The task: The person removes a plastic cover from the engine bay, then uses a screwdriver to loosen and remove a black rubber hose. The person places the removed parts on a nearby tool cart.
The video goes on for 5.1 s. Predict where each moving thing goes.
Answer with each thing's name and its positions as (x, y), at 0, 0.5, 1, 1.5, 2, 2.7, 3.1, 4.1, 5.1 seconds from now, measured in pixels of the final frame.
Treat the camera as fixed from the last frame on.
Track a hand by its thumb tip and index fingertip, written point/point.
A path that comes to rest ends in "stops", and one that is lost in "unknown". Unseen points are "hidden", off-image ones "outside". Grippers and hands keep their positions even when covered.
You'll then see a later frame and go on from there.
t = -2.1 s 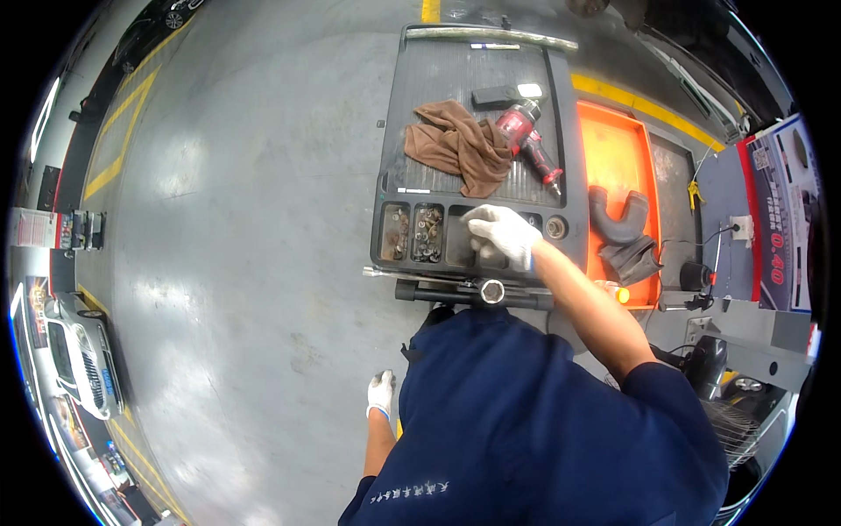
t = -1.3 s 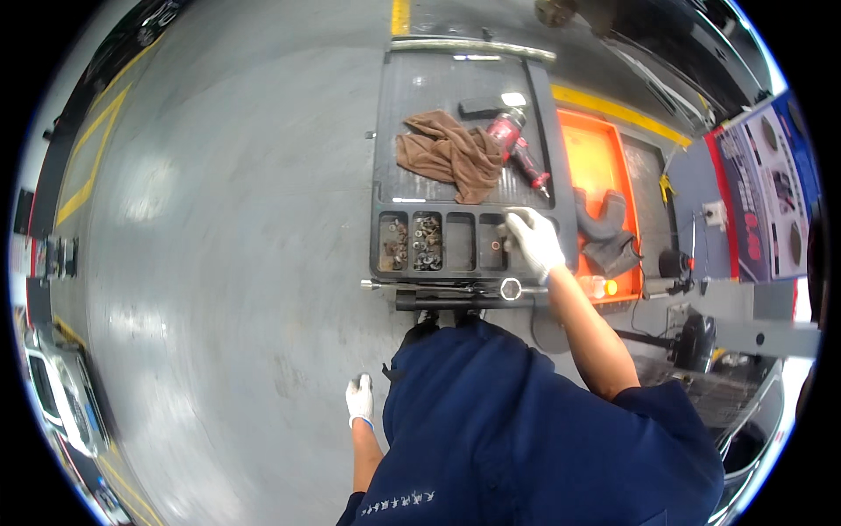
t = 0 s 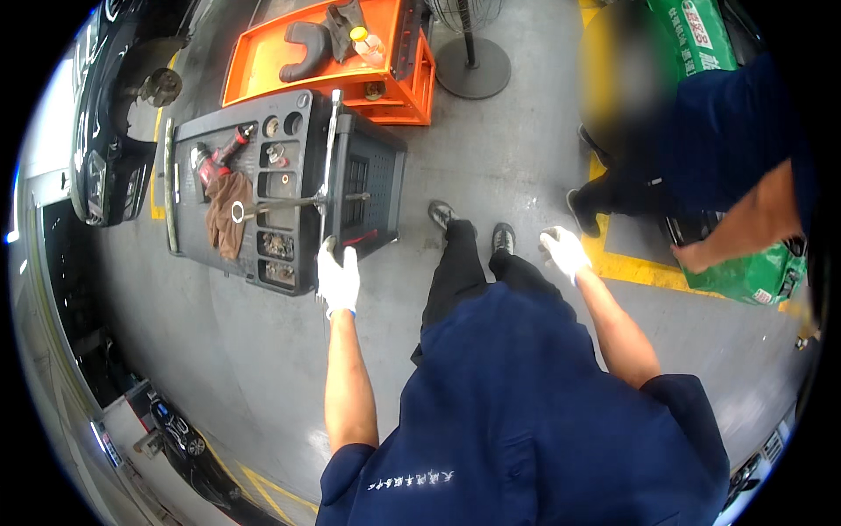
dark grey rolling tool cart: (269, 195) (269, 195) (281, 191) (280, 195) (278, 185) (271, 184) (268, 187) (254, 225) (246, 215)
long metal pipe: (171, 184) (171, 184) (171, 184) (171, 184) (171, 184) (171, 184) (171, 184) (171, 184) (170, 155)
left hand: (349, 253)/(328, 240) (411, 391)/(409, 390) (406, 420)/(407, 418) (377, 427)/(377, 424) (365, 442)/(366, 439) (413, 450)/(415, 447) (396, 456)/(399, 454) (198, 347)/(198, 339) (167, 192)/(178, 173)
right hand: (541, 237)/(540, 235) (404, 219)/(405, 221) (362, 190)/(384, 198) (357, 192)/(379, 200) (358, 192)/(380, 194) (339, 214)/(357, 211) (345, 247)/(365, 244) (359, 334)/(368, 326) (352, 455)/(369, 455)

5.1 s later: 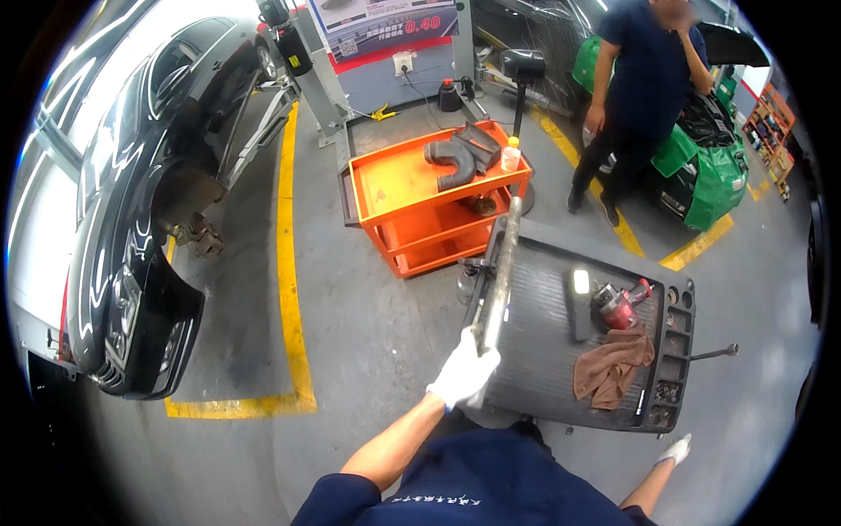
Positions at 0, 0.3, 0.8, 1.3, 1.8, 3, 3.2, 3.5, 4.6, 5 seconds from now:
dark grey rolling tool cart: (585, 335) (585, 335) (585, 335) (585, 335) (585, 335) (590, 355) (590, 351) (585, 360) (530, 425) (496, 452)
long metal pipe: (499, 292) (422, 217) (377, 204) (373, 186) (425, 180) stops
left hand: (483, 350)/(471, 327) (416, 321)/(402, 293) (374, 247)/(369, 234) (357, 239)/(356, 239) (408, 336)/(410, 334) (423, 315)/(413, 316) (433, 298)/(421, 301) (434, 289)/(428, 285) (376, 409)/(380, 408) (381, 456)/(394, 432)
right hand: (689, 432)/(685, 436) (640, 497)/(631, 498) (584, 524)/outside outside outside (663, 416)/(660, 417) (653, 430)/(649, 432) (625, 465)/(621, 467) outside (408, 523)/(407, 524)

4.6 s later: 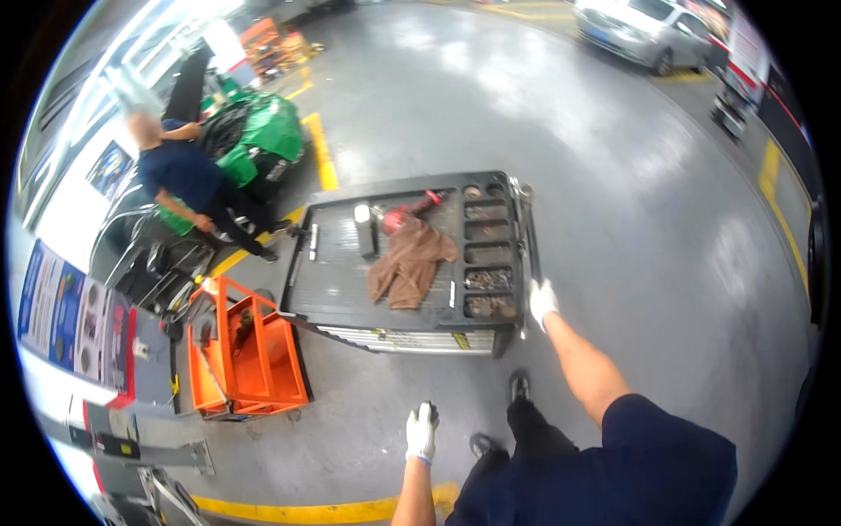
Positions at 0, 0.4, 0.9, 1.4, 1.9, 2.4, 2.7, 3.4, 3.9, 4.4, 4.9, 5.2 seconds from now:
dark grey rolling tool cart: (401, 256) (419, 273) (426, 280) (425, 283) (401, 261) (388, 269) (373, 246) (340, 187) (348, 165) (341, 144) (337, 126) (337, 117)
left hand: (421, 400)/(425, 399) (452, 377)/(433, 375) (449, 392)/(431, 404) (448, 389)/(427, 397) (399, 390)/(392, 395) (346, 379)/(346, 382) (324, 342)/(326, 349) (284, 256)/(287, 273) (306, 202)/(305, 216) (307, 162)/(302, 175) (301, 142)/(299, 154) (304, 129)/(301, 139)
right hand: (529, 274)/(539, 274) (535, 331)/(543, 333) (578, 248)/(587, 240) (524, 210)/(536, 213) (527, 225)/(536, 228) (505, 265)/(515, 265) (473, 243)/(485, 247) (394, 167)/(418, 175) (399, 148)/(411, 156) (384, 124)/(396, 132) (368, 103)/(379, 111) (367, 98)/(375, 107)

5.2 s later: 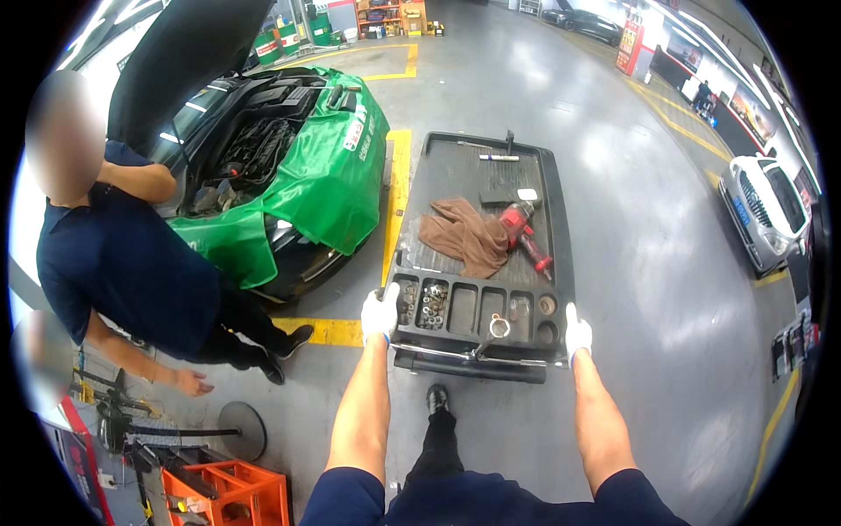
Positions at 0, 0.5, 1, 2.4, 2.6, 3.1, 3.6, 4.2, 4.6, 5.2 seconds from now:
dark grey rolling tool cart: (484, 247) (486, 205) (492, 170) (489, 137) (490, 137) (488, 133) (507, 136) stops
black plastic cover: (350, 100) (350, 100) (350, 100) (350, 100) (350, 100) (350, 100) (350, 100) (350, 100) (351, 103) (363, 75)
left hand: (392, 288)/(378, 293) (429, 211)/(413, 221) (452, 155)/(434, 164) (453, 97)/(440, 107) (454, 97)/(440, 107) (455, 102)/(441, 109) (400, 259)/(395, 276) (352, 150)/(353, 156) (354, 121)/(354, 125) (360, 88)/(358, 90)
right hand: (567, 303)/(564, 324) (558, 216)/(571, 237) (558, 156)/(570, 179) (551, 96)/(561, 115) (551, 95)/(560, 114) (550, 103)/(557, 121) (575, 100)/(584, 106) (428, 74)/(430, 76) (388, 81)/(390, 84) (370, 71)/(372, 78)

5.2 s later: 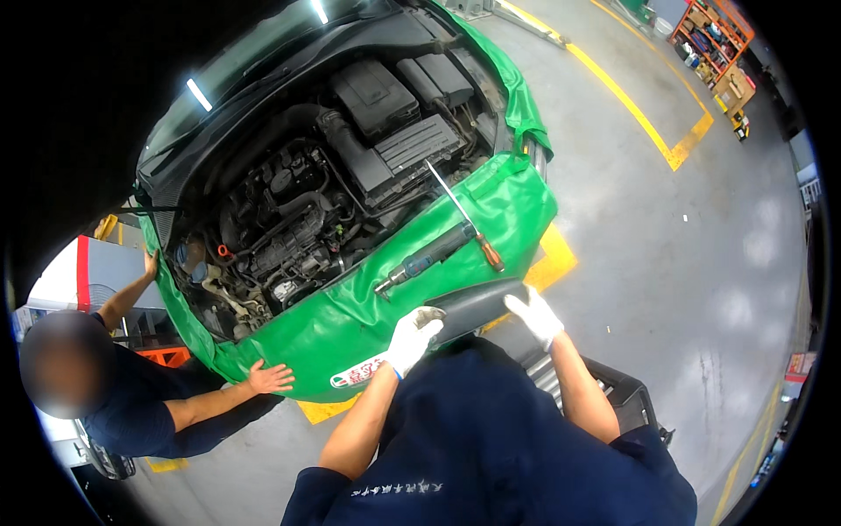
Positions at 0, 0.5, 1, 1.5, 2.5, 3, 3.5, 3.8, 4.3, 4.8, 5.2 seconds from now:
black plastic cover: (473, 306) (486, 285) (527, 171) (509, 167) (541, 151) (527, 130) (472, 191) (487, 401) (529, 517) (534, 509) (534, 509)
cordless ratchet wrench: (428, 258) (428, 258) (421, 281) (466, 317) (501, 252) (503, 246) (577, 335) (653, 387) (678, 427) (630, 442) (630, 445)
orange-handled screwdriver: (467, 220) (467, 220) (467, 220) (467, 220) (460, 206) (473, 201) (544, 342) (651, 410) (680, 460) (631, 481) (637, 476)
left hand: (440, 322)/(441, 313) (441, 300)/(441, 288) (397, 268)/(402, 280) (455, 309)/(428, 317) (495, 224)/(474, 229) (501, 226)/(474, 233) (572, 310)/(553, 345) (634, 386)/(627, 404) (669, 431)/(661, 447) (611, 445)/(607, 448) (611, 456)/(609, 453)
right hand: (508, 295)/(518, 281) (535, 270)/(526, 270) (566, 166)/(557, 170) (545, 148)/(533, 156) (562, 123)/(561, 140) (543, 101)/(537, 120) (470, 143)/(466, 158) (487, 344)/(471, 350) (544, 488)/(515, 483) (639, 400)/(603, 424) (631, 421)/(612, 421)

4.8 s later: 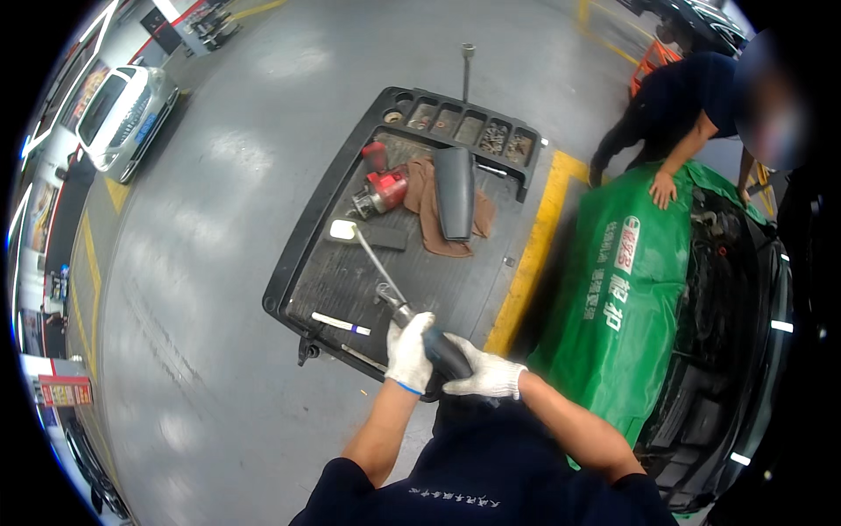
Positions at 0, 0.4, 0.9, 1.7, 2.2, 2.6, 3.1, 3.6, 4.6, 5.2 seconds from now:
cordless ratchet wrench: (426, 337) (416, 330) (398, 299) (414, 307) (425, 312) stops
orange-handled screwdriver: (392, 285) (367, 291) (402, 325) hidden hidden (453, 326) stops
left hand: (428, 316)/(417, 307) (396, 297)/(391, 297) (409, 345)/(396, 333) (453, 309)/(457, 297) (571, 382)/(576, 375) (505, 393)/(502, 390) (450, 404)/(446, 405) (498, 411)/(495, 402) (470, 322)/(471, 311) (433, 392)/(432, 387)
right hand: (445, 388)/(449, 334) (428, 359)/(431, 341) (413, 321)/(422, 304) (561, 429)/(557, 433) (569, 463)/(566, 463) (623, 457)/(635, 456) (622, 448)/(631, 447) (620, 447)/(628, 443) (619, 400)/(633, 396) (558, 253)/(556, 247)

